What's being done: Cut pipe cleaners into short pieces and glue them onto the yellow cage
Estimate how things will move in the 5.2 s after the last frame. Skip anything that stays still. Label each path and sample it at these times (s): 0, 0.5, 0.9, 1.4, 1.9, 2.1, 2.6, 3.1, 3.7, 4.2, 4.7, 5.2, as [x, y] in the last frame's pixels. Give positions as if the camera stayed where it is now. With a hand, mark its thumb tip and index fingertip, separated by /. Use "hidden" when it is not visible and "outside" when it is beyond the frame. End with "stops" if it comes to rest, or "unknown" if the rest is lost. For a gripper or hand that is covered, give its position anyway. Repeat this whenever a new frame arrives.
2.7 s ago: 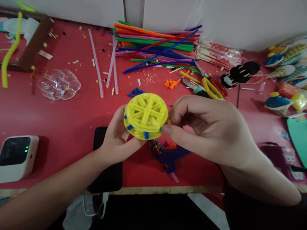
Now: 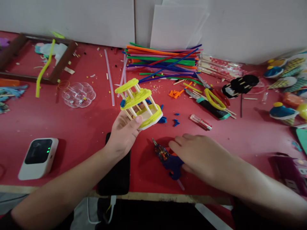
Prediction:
yellow pipe cleaner cage: [139, 105] [134, 98] [121, 95] [125, 97] [127, 97] [126, 96] [126, 96] [126, 97] [127, 97] [126, 96] [126, 97] [127, 102]
blue hot glue gun: [171, 162] [237, 108] [193, 143] [164, 151] stops
left hand: [146, 115]/[142, 107] [144, 116]/[129, 99] [139, 113]/[121, 98] [142, 115]/[124, 102] [145, 118]/[127, 103] [146, 118]/[125, 103] [147, 119]/[126, 104] [142, 115]/[128, 103] [145, 118]/[127, 103] [143, 117]/[128, 103] [144, 117]/[128, 103] [145, 119]/[125, 105]
right hand: [184, 159]/[173, 154] [196, 148]/[187, 135] [197, 150]/[181, 143] [177, 118]/[171, 118] [182, 111]/[183, 118] [182, 113]/[180, 116] [181, 105]/[179, 110] [172, 109]/[166, 113] [175, 104]/[173, 108] [178, 89]/[182, 96] [182, 103]/[175, 101] [181, 111]/[178, 116]

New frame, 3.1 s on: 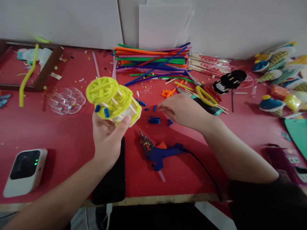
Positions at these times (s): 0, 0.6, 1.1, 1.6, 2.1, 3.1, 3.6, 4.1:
yellow pipe cleaner cage: [114, 102] [114, 102] [114, 101] [114, 101] [116, 107] [135, 120] [139, 123] [139, 122]
short blue pipe cleaner piece: [169, 113] [169, 113] [169, 113] [169, 113] [168, 113] [147, 126] hidden hidden
left hand: [132, 119]/[116, 108] [135, 121]/[116, 107] [133, 120]/[116, 107] [134, 120]/[117, 108] [136, 123]/[114, 109] [148, 138]/[124, 114] [151, 144]/[127, 117] [152, 145]/[130, 119]
right hand: [165, 110]/[160, 113] [166, 105]/[164, 109] [168, 90]/[172, 97] [175, 102]/[167, 101] [174, 111]/[171, 116] [157, 128]/[159, 135] [159, 130]/[164, 139] [159, 131]/[164, 140]

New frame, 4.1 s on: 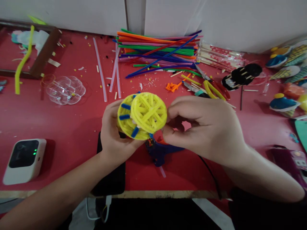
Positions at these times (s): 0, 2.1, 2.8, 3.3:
yellow pipe cleaner cage: [141, 116] [137, 118] [145, 122] [146, 123]
blue hot glue gun: [159, 151] [211, 172] [197, 170] [196, 169]
left hand: [154, 141]/[132, 111] [161, 142]/[149, 126] [160, 146]/[148, 124] [161, 144]/[146, 114]
right hand: [163, 125]/[169, 135] [197, 162]/[186, 150] [186, 160]/[178, 152] [187, 160]/[177, 153]

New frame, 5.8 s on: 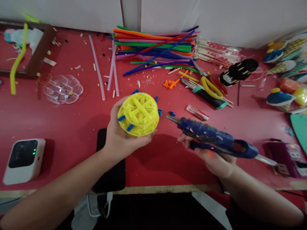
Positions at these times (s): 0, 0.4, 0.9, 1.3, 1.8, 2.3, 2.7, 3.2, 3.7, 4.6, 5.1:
yellow pipe cleaner cage: [139, 115] [146, 119] [146, 118] [145, 117] [142, 115] [105, 95] [121, 98] [119, 100] [123, 99] [128, 101] [135, 104]
blue hot glue gun: [213, 137] [211, 150] [210, 150] [210, 150] [209, 151] [165, 151] stops
short blue pipe cleaner piece: hidden hidden hidden hidden hidden [147, 101] [147, 101] [147, 101] [162, 87] [157, 93] [152, 108]
left hand: [155, 134]/[138, 115] [159, 141]/[142, 110] [159, 141]/[143, 112] [158, 139]/[141, 112] [158, 137]/[138, 113] [119, 104]/[115, 96] [135, 117]/[122, 97] [134, 117]/[121, 100] [135, 117]/[121, 101] [143, 124]/[112, 101] [151, 132]/[120, 103]
right hand: [193, 147]/[187, 147] [195, 153]/[190, 148] [198, 154]/[195, 151] [198, 155]/[197, 153] [198, 154]/[196, 151] [182, 155]/[165, 142] [170, 120]/[166, 119] [155, 107]/[152, 112] [165, 90]/[164, 91] [161, 100]/[165, 102] [160, 108]/[159, 111]

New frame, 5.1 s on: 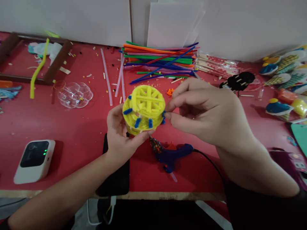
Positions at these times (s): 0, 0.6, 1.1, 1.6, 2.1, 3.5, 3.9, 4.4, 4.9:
yellow pipe cleaner cage: [144, 110] [148, 112] [144, 110] [146, 111] [135, 103] [126, 100] [127, 101] [128, 100] [134, 107]
short blue pipe cleaner piece: [164, 114] [163, 116] [162, 118] [163, 119] [148, 107] hidden hidden hidden [138, 115]
short blue pipe cleaner piece: hidden hidden hidden hidden hidden [174, 118] [174, 118] [174, 118] [169, 113]
left hand: [157, 136]/[132, 108] [157, 140]/[133, 109] [154, 137]/[127, 108] [156, 139]/[132, 107] [139, 123]/[132, 105] [125, 110]/[125, 99] [123, 107]/[127, 96] [127, 108]/[127, 97] [152, 129]/[137, 113]
right hand: [166, 114]/[166, 117] [169, 118]/[169, 124] [168, 118]/[174, 118] [164, 118]/[181, 120] [172, 101]/[186, 104] [176, 110]/[171, 116] [179, 113]/[171, 118] [182, 118]/[184, 124] [176, 112]/[174, 117]

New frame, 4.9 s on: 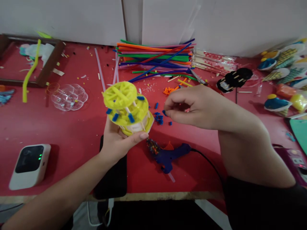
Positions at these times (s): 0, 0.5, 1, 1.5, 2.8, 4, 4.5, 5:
yellow pipe cleaner cage: [128, 109] [139, 116] [142, 117] [141, 117] [125, 109] [109, 100] [110, 99] [112, 100]
short blue pipe cleaner piece: [131, 118] [146, 131] [150, 134] [149, 134] [136, 113] hidden hidden hidden
short blue pipe cleaner piece: [165, 113] [160, 120] [158, 125] [158, 125] [138, 100] hidden hidden hidden
left hand: [147, 131]/[131, 115] [154, 139]/[139, 121] [154, 144]/[142, 120] [154, 144]/[141, 118] [145, 132]/[131, 118] [123, 108]/[116, 104] [124, 108]/[117, 104] [126, 108]/[120, 106]
right hand: [171, 112]/[169, 117] [164, 123]/[168, 129] [165, 129]/[170, 133] [167, 127]/[171, 133] [168, 116]/[184, 119] [149, 128]/[146, 130] [146, 132]/[146, 135] [169, 118]/[167, 125]

